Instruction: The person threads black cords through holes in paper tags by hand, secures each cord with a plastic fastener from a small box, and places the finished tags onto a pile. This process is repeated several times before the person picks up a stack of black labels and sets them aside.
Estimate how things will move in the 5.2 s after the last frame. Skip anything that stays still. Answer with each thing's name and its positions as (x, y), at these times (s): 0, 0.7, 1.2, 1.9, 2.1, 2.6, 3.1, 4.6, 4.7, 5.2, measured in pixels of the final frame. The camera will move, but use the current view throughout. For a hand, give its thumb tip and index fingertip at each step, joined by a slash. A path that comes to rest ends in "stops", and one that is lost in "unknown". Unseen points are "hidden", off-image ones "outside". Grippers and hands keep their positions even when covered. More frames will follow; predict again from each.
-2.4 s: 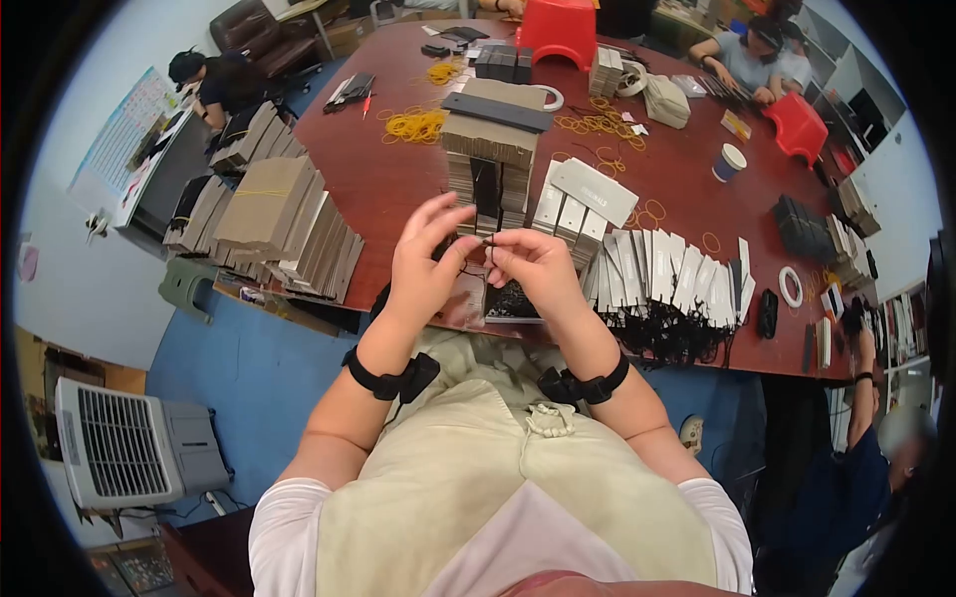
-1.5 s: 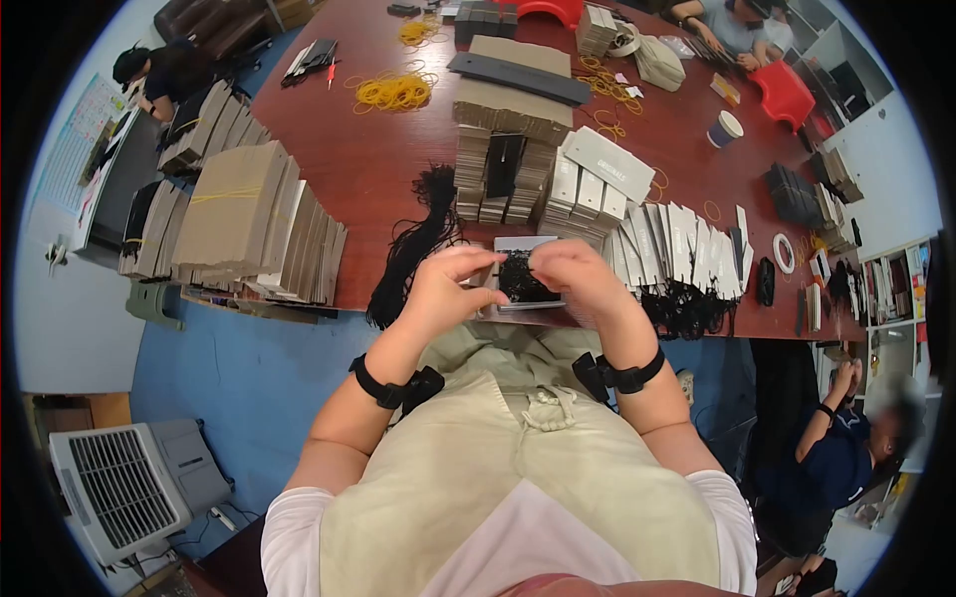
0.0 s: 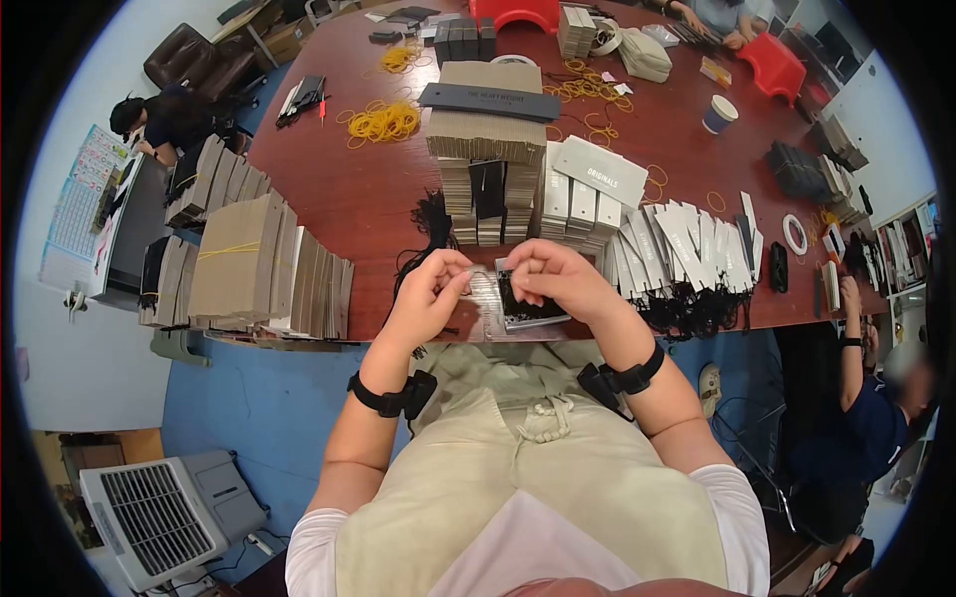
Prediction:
black cord: (484, 270) (438, 286) (411, 258) (527, 264) (527, 267) (524, 265) (517, 255) (503, 272) (506, 272) (510, 276)
left hand: (466, 277)/(466, 269) (408, 305)/(413, 285) (376, 245)/(391, 254) (517, 275)/(527, 285) (516, 276)/(528, 286) (518, 283)/(520, 281) (505, 257)/(516, 254) (498, 278)/(500, 274) (503, 278)/(504, 274) (507, 283)/(507, 277)
right hand: (516, 282)/(504, 261) (619, 246)/(605, 225) (616, 259)/(599, 220) (536, 269)/(522, 264) (534, 272)/(519, 267) (530, 273)/(515, 267) (521, 267)/(511, 262) (547, 270)/(545, 266) (545, 267)/(542, 264) (537, 265)/(534, 264)

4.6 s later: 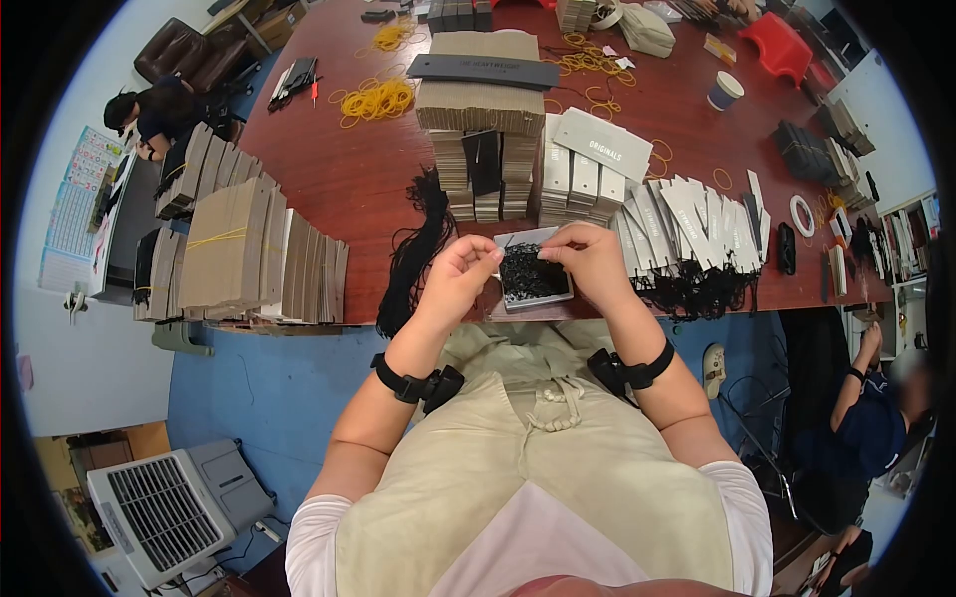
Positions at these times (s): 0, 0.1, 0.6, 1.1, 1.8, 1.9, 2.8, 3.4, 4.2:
black cord: (502, 249) (505, 249) (509, 254) (511, 250) (512, 269) (503, 272) (514, 252) stops
left hand: (496, 255)/(498, 252) (502, 256)/(502, 251) (505, 260)/(505, 255) (500, 254)/(502, 251) (508, 277)/(502, 286) (498, 273)/(493, 276) (505, 255)/(506, 246) (506, 265)/(506, 258) (500, 250)/(499, 254)
right hand: (547, 246)/(546, 242) (546, 244)/(542, 241) (537, 241)/(534, 241) (525, 252)/(515, 244) (526, 266)/(525, 263) (519, 273)/(519, 267) (524, 248)/(528, 249) (522, 250)/(531, 245) (523, 256)/(530, 249)

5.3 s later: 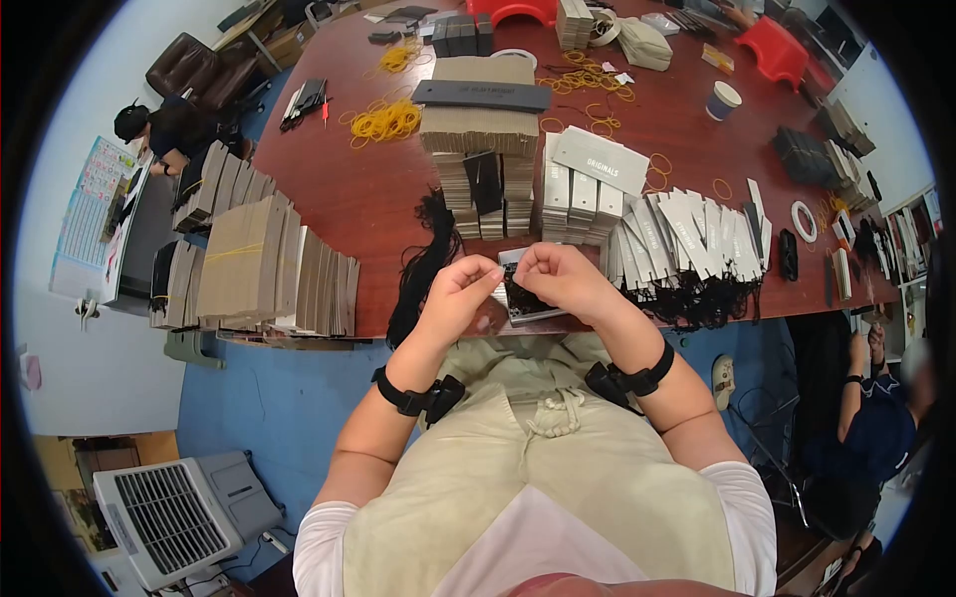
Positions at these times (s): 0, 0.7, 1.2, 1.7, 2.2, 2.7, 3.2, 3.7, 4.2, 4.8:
black cord: (505, 272) (503, 286) (490, 284) (504, 289) (491, 274) (473, 261) (479, 239) (481, 188) (476, 201) (466, 224)
white paper tag: hidden hidden hidden (603, 184) (548, 181) (555, 195) (493, 204) (491, 196) (480, 188) (487, 226)
left hand: (497, 272)/(499, 277) (499, 276)/(505, 285) (486, 273)/(485, 283) (507, 278)/(509, 301) (488, 265)/(494, 286) (467, 248)/(478, 264) (475, 253)/(487, 260) (467, 199)/(480, 208) (466, 212)/(479, 225) (464, 228)/(478, 243)
right hand: (519, 280)/(516, 274) (517, 291)/(515, 287) (540, 278)/(542, 276) (596, 171)/(605, 149) (571, 200)/(569, 191) (574, 217)/(573, 198) (496, 205)/(503, 195) (491, 198)/(504, 184) (481, 184)/(497, 159) (476, 220)/(479, 207)

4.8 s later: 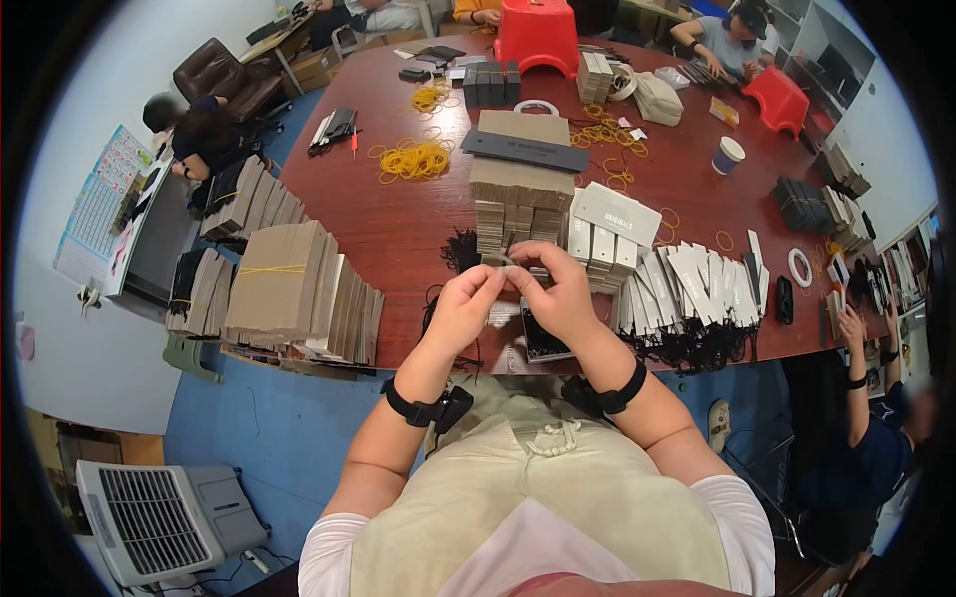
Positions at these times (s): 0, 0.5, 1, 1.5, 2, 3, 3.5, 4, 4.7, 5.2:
black cord: (500, 269) (506, 277) (488, 296) (514, 304) (512, 317) (700, 347) (686, 340) hidden hidden hidden
white paper tag: (518, 272) (527, 278) (527, 300) (507, 329) (506, 335) (668, 294) (665, 302) stops
narrow grey strip: (751, 272) (751, 272) (751, 272) (751, 272) (751, 272) (751, 272) (751, 272) (752, 267) (670, 190) (528, 103)
left hand: (502, 272)/(512, 287) (488, 309)/(498, 309) (476, 301)/(478, 292) (510, 347)/(508, 304) (505, 347)/(505, 311) (548, 335)/(551, 302) (640, 367)/(658, 323) (668, 352)/(667, 306) (636, 364)/(654, 325) (481, 330)/(487, 321)
right hand: (514, 266)/(517, 254) (529, 241)/(527, 242) (532, 292)/(511, 261) (516, 304)/(507, 298) (534, 302)/(526, 304) (708, 318)/(704, 328) (774, 290)/(772, 292) (750, 284)/(756, 272) (729, 186)/(725, 169) (554, 101)/(568, 108)

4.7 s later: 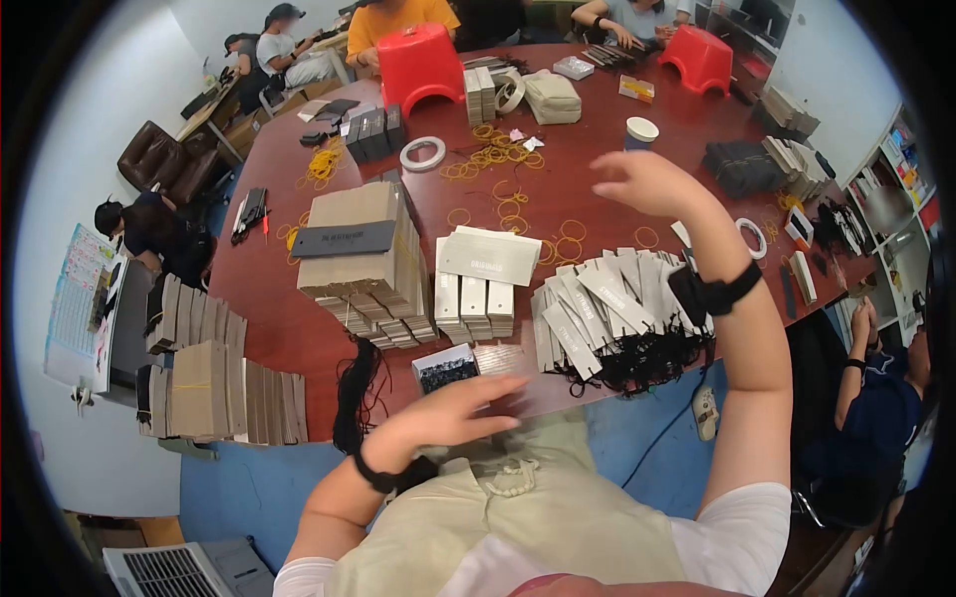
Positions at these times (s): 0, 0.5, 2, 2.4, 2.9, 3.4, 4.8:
small stack of black labels: hidden hidden (375, 411) (346, 368) (350, 358) (346, 368) (373, 405)
narrow grey strip: (532, 216) (337, 187) hidden hidden hidden hidden hidden
left hand: (510, 427)/(528, 380) (361, 410)/(366, 399) (398, 428)/(400, 407) (356, 390)/(379, 352) (341, 340)/(392, 347) (358, 381)/(380, 367) (397, 422)/(396, 397)
right hand: (602, 190)/(600, 169) (356, 176)/(382, 172) (373, 435)/(359, 397) (369, 369)/(356, 353) (366, 358)/(363, 338) (376, 375)/(376, 364) (376, 421)/(361, 380)

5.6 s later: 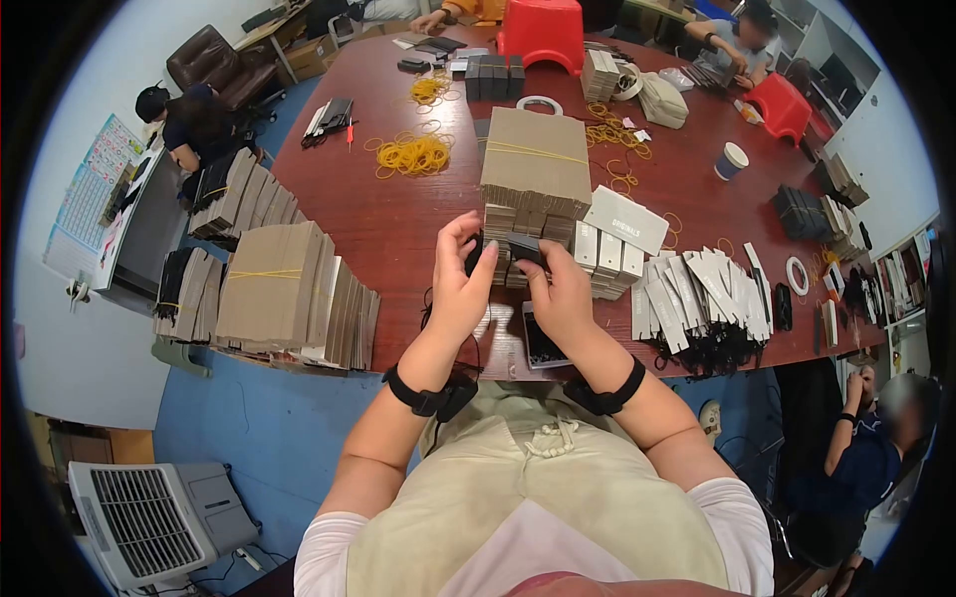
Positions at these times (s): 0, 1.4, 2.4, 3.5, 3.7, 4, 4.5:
small stack of black labels: (511, 254) (545, 252) stops
left hand: (490, 247)/(474, 216) (472, 177)/(520, 174) (470, 160)/(529, 164) (512, 167)/(499, 130) (505, 167)/(496, 134) (438, 175)/(463, 177) (516, 299)/(489, 233)
right hand: (524, 263)/(532, 248) (599, 154)/(545, 153) (585, 154)/(552, 140) (576, 214)/(575, 150) (576, 221)/(566, 148) (584, 217)/(578, 166) (581, 169)/(543, 173)

